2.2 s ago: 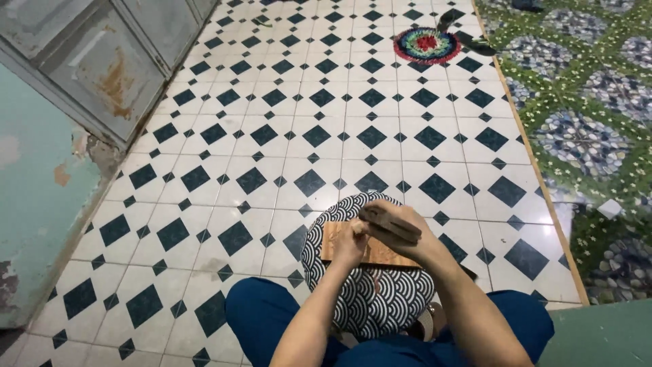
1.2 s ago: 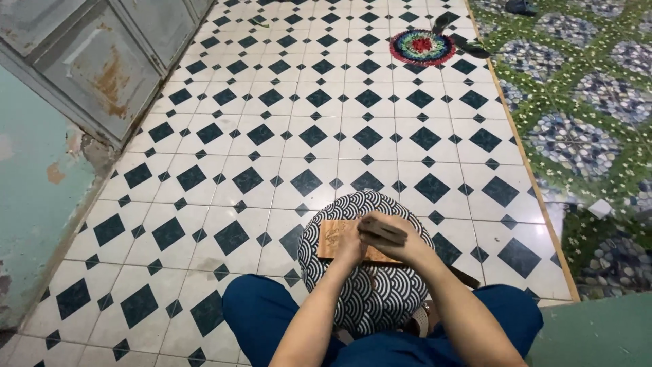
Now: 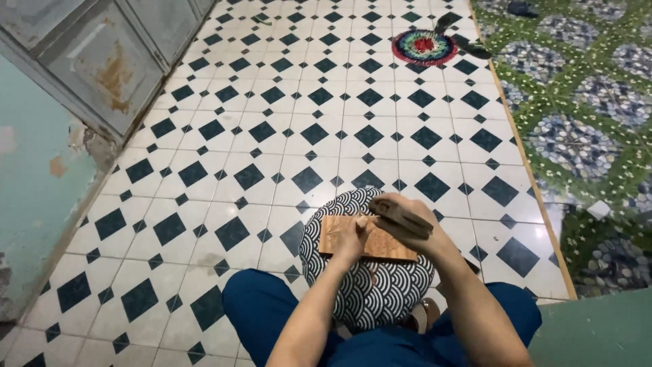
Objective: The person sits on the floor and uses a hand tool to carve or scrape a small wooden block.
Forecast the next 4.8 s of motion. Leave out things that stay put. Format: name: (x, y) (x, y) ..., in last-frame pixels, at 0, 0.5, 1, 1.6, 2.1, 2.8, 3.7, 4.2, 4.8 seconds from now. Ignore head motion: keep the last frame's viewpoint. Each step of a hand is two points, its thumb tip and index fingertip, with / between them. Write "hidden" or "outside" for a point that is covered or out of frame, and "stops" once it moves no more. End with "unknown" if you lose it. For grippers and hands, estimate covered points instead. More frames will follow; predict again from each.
dark metal hammer with long handle: (406, 219) (402, 243) (392, 215) (393, 226) (386, 235) (375, 216) (389, 229) (404, 210) (411, 222)
wooden-handled carving chisel: (363, 224) (336, 217) (358, 220) (341, 226) (337, 228) hidden (350, 229) (363, 218) (346, 221)
left hand: (369, 225)/(366, 222) (354, 216)/(346, 216) (366, 228)/(360, 222) (355, 218)/(347, 218) (353, 224)/(347, 220) (357, 230)/(352, 230) (362, 225)/(354, 222) (375, 226)/(368, 223) (360, 214)/(360, 219)
right hand: (372, 219)/(370, 198) (394, 230)/(397, 234) (356, 215)/(357, 193) (363, 232)/(367, 221) (367, 233)/(377, 233) (358, 228)/(351, 211) (367, 227)/(369, 219) (371, 209)/(366, 189) (399, 220)/(393, 213)

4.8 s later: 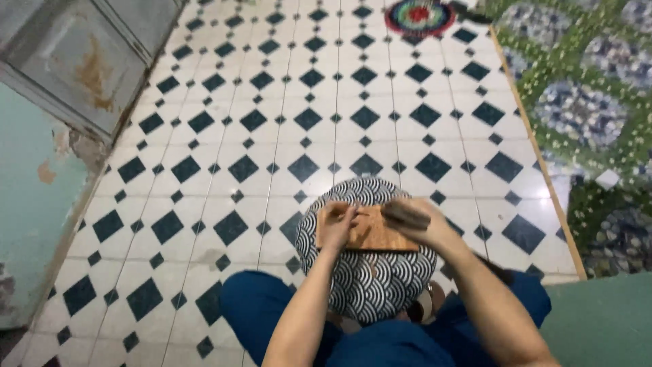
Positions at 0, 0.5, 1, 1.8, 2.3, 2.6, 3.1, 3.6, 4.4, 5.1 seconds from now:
dark metal hammer with long handle: (409, 216) (390, 213) (421, 218) (411, 230) (398, 239) (413, 237) (390, 244) (413, 236) (396, 246) (392, 242)
wooden-handled carving chisel: (343, 213) (356, 216) (373, 225) (359, 222) (364, 227) (330, 223) (344, 228) (359, 233) (358, 233) hidden
left hand: (357, 206)/(358, 210) (373, 220)/(365, 212) (384, 224)/(375, 224) (378, 225)/(368, 226) (372, 231)/(368, 228) (347, 216)/(337, 222) (369, 236)/(362, 233) (366, 229)/(366, 238) (367, 230)/(360, 232) (364, 229)/(358, 234)
right hand: (395, 214)/(390, 206) (362, 217)/(364, 204) (383, 218)/(384, 193) (376, 222)/(376, 204) (370, 238)/(371, 218) (390, 241)/(395, 236) (366, 243)/(361, 220) (379, 226)/(373, 214) (368, 245)/(366, 224) (364, 240)/(359, 219)

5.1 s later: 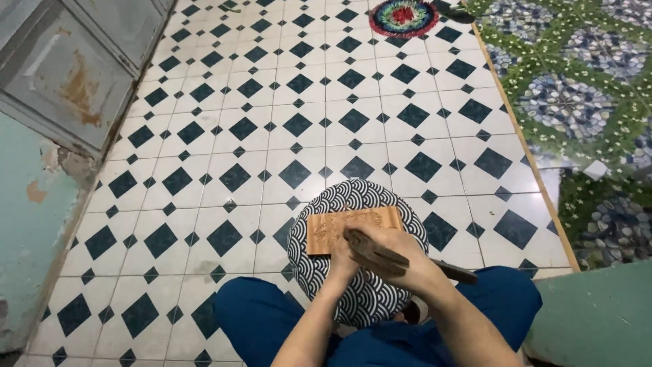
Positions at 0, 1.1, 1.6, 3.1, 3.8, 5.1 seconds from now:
dark metal hammer with long handle: (382, 256) (388, 255) (393, 252) (369, 233) (362, 233) (378, 236)
wooden-handled carving chisel: hidden hidden (358, 242) hidden hidden (347, 231)
left hand: (357, 241)/(351, 246) (366, 243)/(366, 231) (364, 243)/(363, 250) (350, 234)/(347, 231) (353, 234)/(350, 232) (355, 235)/(353, 227)
right hand: (354, 255)/(348, 234) (371, 257)/(366, 236) (355, 250)/(359, 223) (335, 236)/(333, 213) (346, 232)/(345, 221) (359, 238)/(355, 230)

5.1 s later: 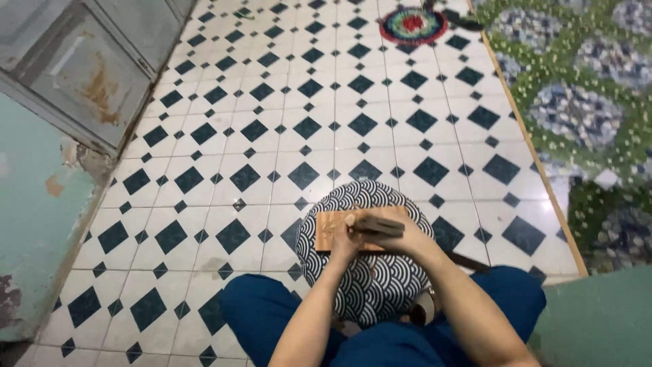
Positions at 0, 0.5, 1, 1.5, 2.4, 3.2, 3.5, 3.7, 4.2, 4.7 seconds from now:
dark metal hammer with long handle: (383, 226) (372, 220) (381, 216) (385, 217) (390, 224) (391, 231) (395, 241) (391, 226) (390, 228) (400, 225)
wooden-handled carving chisel: (351, 223) (351, 222) (351, 222) (351, 221) (363, 227) (364, 226) (364, 226) (365, 226) (367, 227) (370, 228)
left hand: (360, 227)/(358, 220) (361, 227)/(361, 227) (367, 225)/(364, 224) (360, 222)/(357, 220) (366, 229)/(363, 226) (372, 231)/(367, 226) (374, 232)/(368, 226) (377, 239)/(370, 226) (373, 237)/(375, 234) (373, 229)/(373, 236)
right hand: (364, 228)/(361, 221) (349, 219)/(346, 196) (358, 218)/(353, 203) (355, 218)/(351, 199) (358, 227)/(356, 209) (355, 234)/(363, 220) (367, 241)/(375, 240) (359, 231)/(357, 214) (361, 234)/(356, 215) (365, 231)/(363, 211)

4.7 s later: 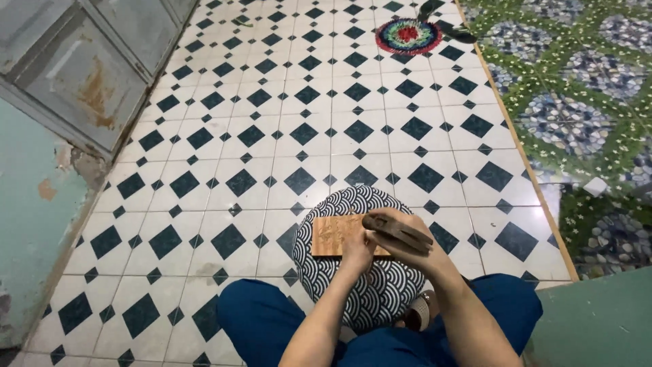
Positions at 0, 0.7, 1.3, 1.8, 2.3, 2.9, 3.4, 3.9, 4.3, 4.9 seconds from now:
dark metal hammer with long handle: (402, 233) (394, 239) (397, 227) (395, 229) (405, 233) (409, 232) (417, 240) (415, 248) (408, 253) (398, 233)
right hand: (368, 239)/(365, 220) (366, 241)/(361, 220) (364, 232)/(357, 208) (359, 238)/(358, 217) (371, 237)/(368, 214) (373, 237)/(372, 214) (388, 245)/(386, 221) (385, 255)/(387, 237) (377, 258)/(381, 247) (366, 239)/(370, 220)

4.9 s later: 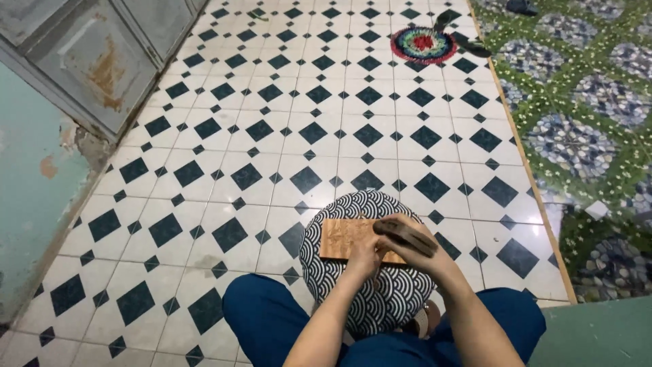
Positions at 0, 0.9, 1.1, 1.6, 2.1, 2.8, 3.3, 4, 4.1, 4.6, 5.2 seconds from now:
dark metal hammer with long handle: (410, 238) (415, 255) (415, 242) (413, 251) (401, 257) (403, 251) (409, 244) (406, 235) (397, 236) (410, 243) (409, 255)
wooden-handled carving chisel: (380, 242) (372, 236) (379, 239) (358, 228) (352, 227) (367, 233) (368, 241) (368, 234) (366, 235) (367, 228) (362, 227)
left hand: (389, 248)/(385, 245) (383, 233)/(374, 236) (386, 243)/(380, 247) (374, 227)/(369, 234) (368, 234)/(361, 232) (373, 246)/(371, 239) (380, 247)/(379, 241) (378, 239)/(371, 238) (374, 238)/(371, 238) (379, 239)/(373, 233) (376, 230)/(373, 229)
right hand: (377, 241)/(383, 223) (388, 256)/(391, 244) (380, 239)/(382, 220) (381, 246)/(394, 254) (380, 261)/(383, 257) (378, 256)/(377, 241) (376, 249)/(375, 231) (372, 240)/(373, 220) (366, 239)/(367, 218) (383, 244)/(387, 233) (391, 257)/(394, 246)

